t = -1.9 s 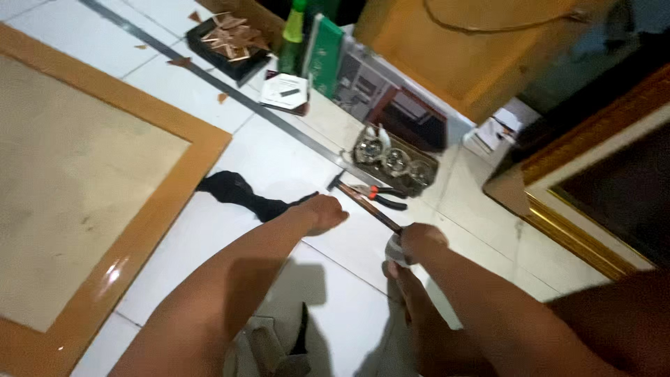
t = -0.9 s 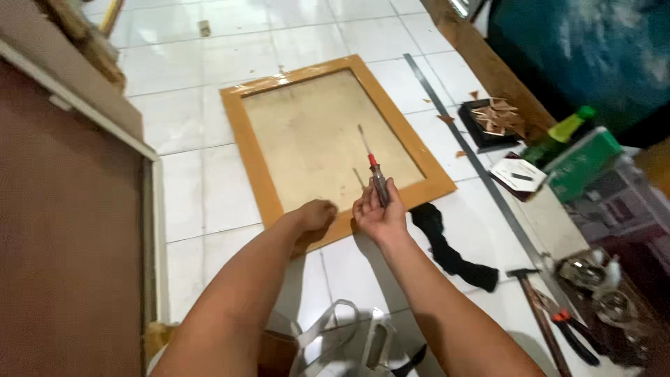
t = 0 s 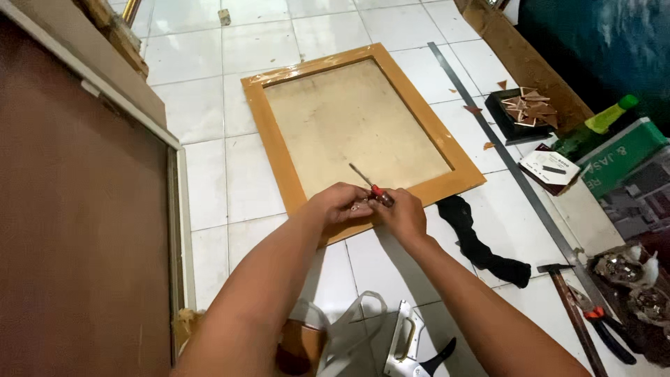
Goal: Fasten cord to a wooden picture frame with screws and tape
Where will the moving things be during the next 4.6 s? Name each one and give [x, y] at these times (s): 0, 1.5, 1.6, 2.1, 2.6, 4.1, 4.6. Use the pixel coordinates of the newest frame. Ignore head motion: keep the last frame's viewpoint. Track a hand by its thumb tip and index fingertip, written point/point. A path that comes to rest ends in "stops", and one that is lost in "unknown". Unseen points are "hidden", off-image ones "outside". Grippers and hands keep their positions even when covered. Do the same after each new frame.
screwdriver with red collar: [378, 194] [392, 186] [404, 183] [403, 201] [391, 206] [375, 165] [375, 163]
small metal hanger with screw: [354, 207] hidden hidden [371, 200] hidden hidden hidden
left hand: [365, 196]/[373, 195] [368, 205]/[371, 205] [378, 205]/[385, 204] [358, 195]/[366, 198] [354, 197]/[364, 192] [364, 157]/[374, 156] [364, 158]/[374, 156]
right hand: [372, 204]/[377, 200] [399, 194]/[397, 184] [416, 188]/[411, 178] [410, 204]/[404, 194] [392, 204]/[394, 203] [396, 177]/[392, 189] [394, 177]/[394, 192]

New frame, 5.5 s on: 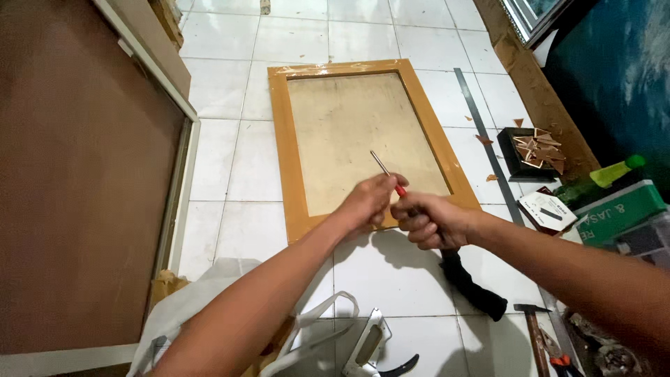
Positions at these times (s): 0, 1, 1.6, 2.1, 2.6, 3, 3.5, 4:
screwdriver with red collar: [403, 194] [401, 218] [402, 216] [402, 218] [402, 222] [403, 224] [394, 206] [386, 205]
left hand: [393, 178]/[406, 181] [356, 205]/[365, 207] [363, 198]/[374, 202] [363, 198]/[373, 201] [366, 204]/[377, 208] [367, 209]/[377, 215] [363, 205]/[372, 209] [367, 212]/[365, 214]
right hand: [394, 206]/[404, 214] [404, 223]/[404, 215] [406, 220]/[406, 217] [404, 221]/[408, 223] [404, 226]/[408, 227] [402, 229]/[411, 227] [416, 213]/[401, 203] [409, 209]/[391, 204]

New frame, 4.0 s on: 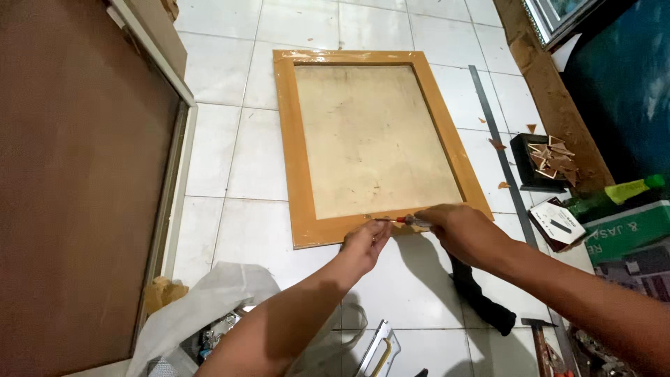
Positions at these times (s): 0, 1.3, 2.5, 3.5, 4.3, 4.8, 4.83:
screwdriver with red collar: [409, 220] [395, 211] [392, 211] [386, 207] [406, 213] stops
left hand: [382, 221]/[380, 223] [378, 221]/[379, 218] [379, 223]/[378, 221] [327, 235]/[315, 232] [344, 243]/[336, 237] [349, 238]/[354, 225] [350, 234]/[353, 221]
right hand: [435, 227]/[415, 218] [418, 213]/[399, 211] [418, 210]/[396, 212] [395, 200]/[396, 188] [407, 203]/[427, 206] [411, 206]/[428, 216] [407, 207]/[428, 215]

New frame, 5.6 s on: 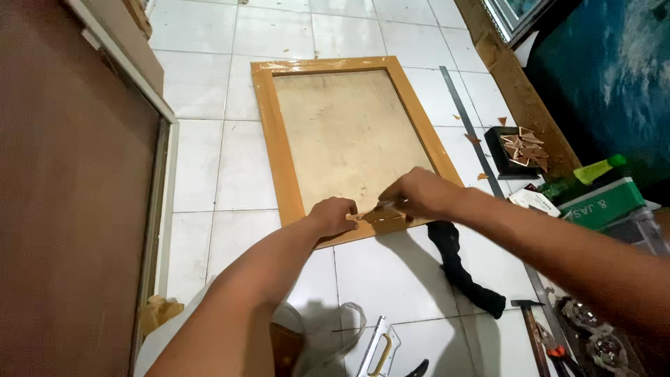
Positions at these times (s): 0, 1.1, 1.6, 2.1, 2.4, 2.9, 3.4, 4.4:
right hand: [391, 208]/[385, 211] [389, 197]/[392, 203] [386, 205]/[392, 213] [385, 198]/[398, 203] [395, 211]/[382, 208] [386, 206]/[388, 209] [383, 201]/[396, 211] [403, 201]/[406, 200]

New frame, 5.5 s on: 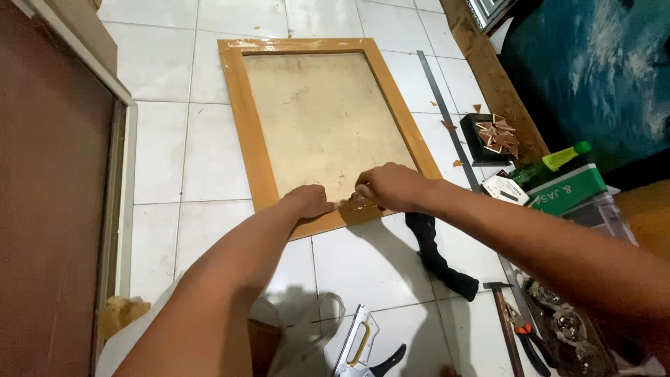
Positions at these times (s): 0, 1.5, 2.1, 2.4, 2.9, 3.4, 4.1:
left hand: [337, 207]/[321, 208] [332, 205]/[317, 211] [333, 206]/[318, 206] [332, 205]/[321, 207] [335, 204]/[319, 207] [333, 204]/[319, 211] [325, 215]/[328, 204]
right hand: [359, 189]/[359, 189] [380, 203]/[349, 179] [380, 199]/[380, 206] [364, 195]/[365, 196] [354, 186]/[358, 180] [356, 189]/[351, 176] [365, 194]/[351, 175]

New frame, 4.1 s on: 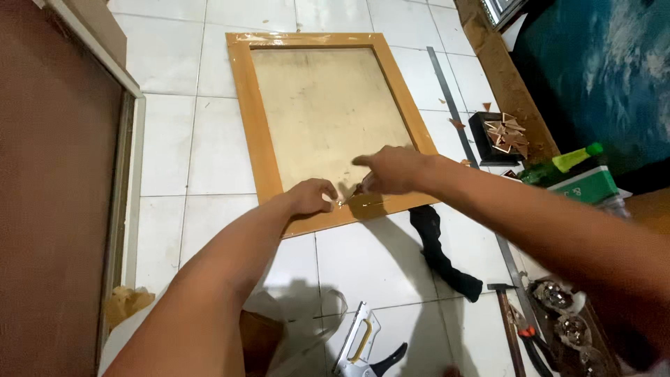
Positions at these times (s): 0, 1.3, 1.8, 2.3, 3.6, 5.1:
left hand: [331, 208]/[334, 197] [336, 197]/[340, 199] [338, 198]/[342, 197] [336, 199]/[335, 196] [336, 198]/[338, 196] [342, 199]/[337, 199]
right hand: [372, 187]/[357, 168] [374, 186]/[369, 182] [368, 190]/[374, 188] [367, 194]/[366, 192] [360, 184]/[358, 163] [354, 184]/[347, 179]

